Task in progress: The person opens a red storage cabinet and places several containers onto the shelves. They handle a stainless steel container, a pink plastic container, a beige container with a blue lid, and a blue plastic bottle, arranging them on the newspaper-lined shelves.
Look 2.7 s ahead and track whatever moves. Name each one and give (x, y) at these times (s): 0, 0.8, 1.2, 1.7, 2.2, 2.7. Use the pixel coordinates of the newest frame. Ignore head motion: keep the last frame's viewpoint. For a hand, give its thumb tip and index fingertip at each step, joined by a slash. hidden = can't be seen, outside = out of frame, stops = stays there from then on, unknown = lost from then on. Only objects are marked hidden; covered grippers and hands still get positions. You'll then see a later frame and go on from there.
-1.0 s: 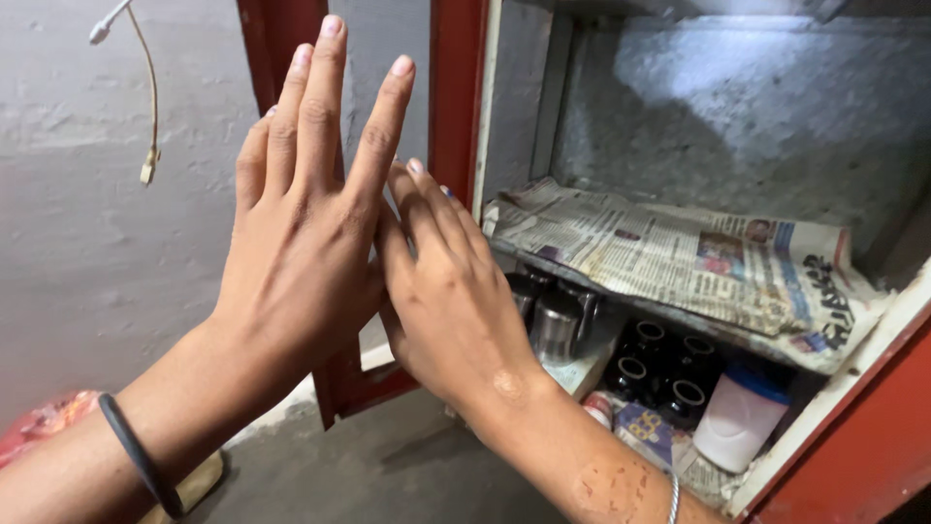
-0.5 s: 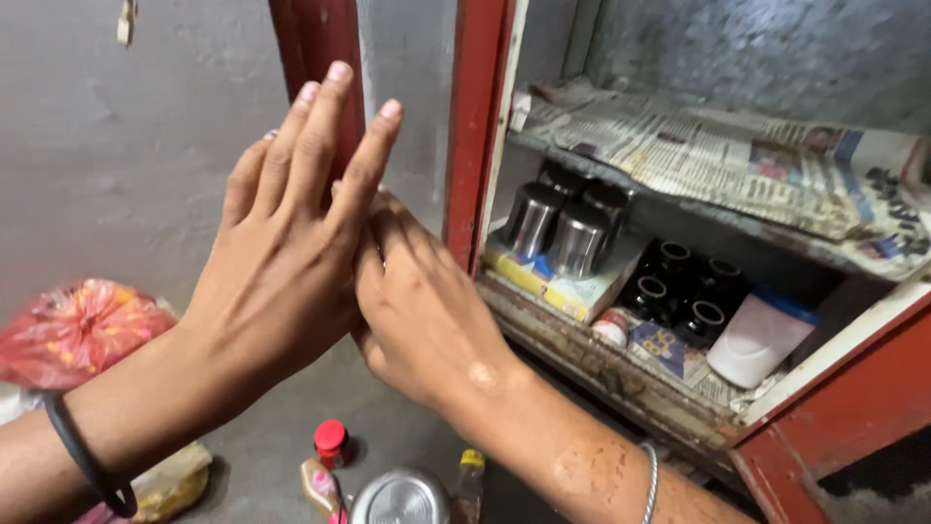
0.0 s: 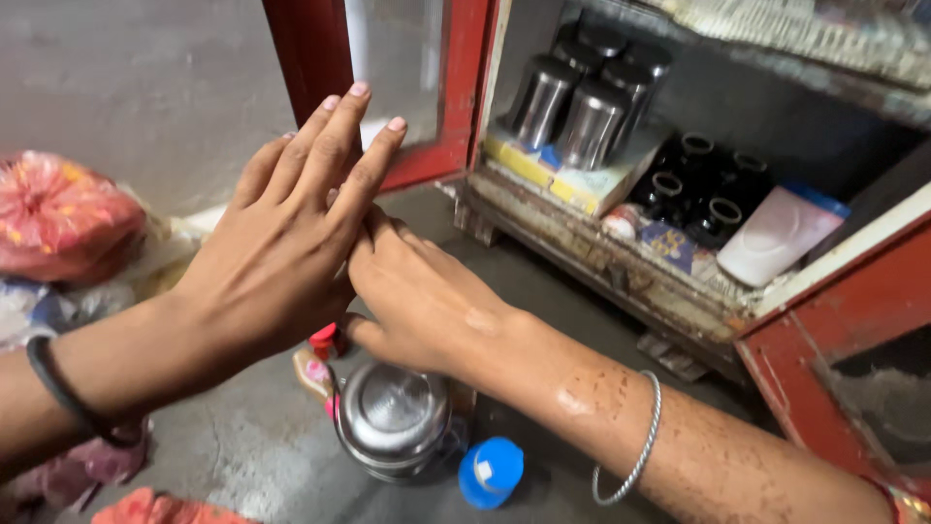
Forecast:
stainless steel container: (393, 418) (386, 432) (404, 416) (453, 329) (470, 316) (470, 316)
small jar with red lid: (326, 339) (326, 339) (326, 339) (326, 339) (326, 339) (351, 312)
left hand: (348, 243)/(385, 124) (362, 367)/(421, 278) (364, 351)/(415, 262) (362, 306)/(386, 221) (304, 412)/(355, 308) (359, 360)/(367, 334)
right hand: (357, 327)/(363, 241) (374, 483)/(374, 387) (389, 456)/(377, 347) (426, 348)/(435, 230) (388, 416)/(366, 322) (400, 427)/(381, 339)

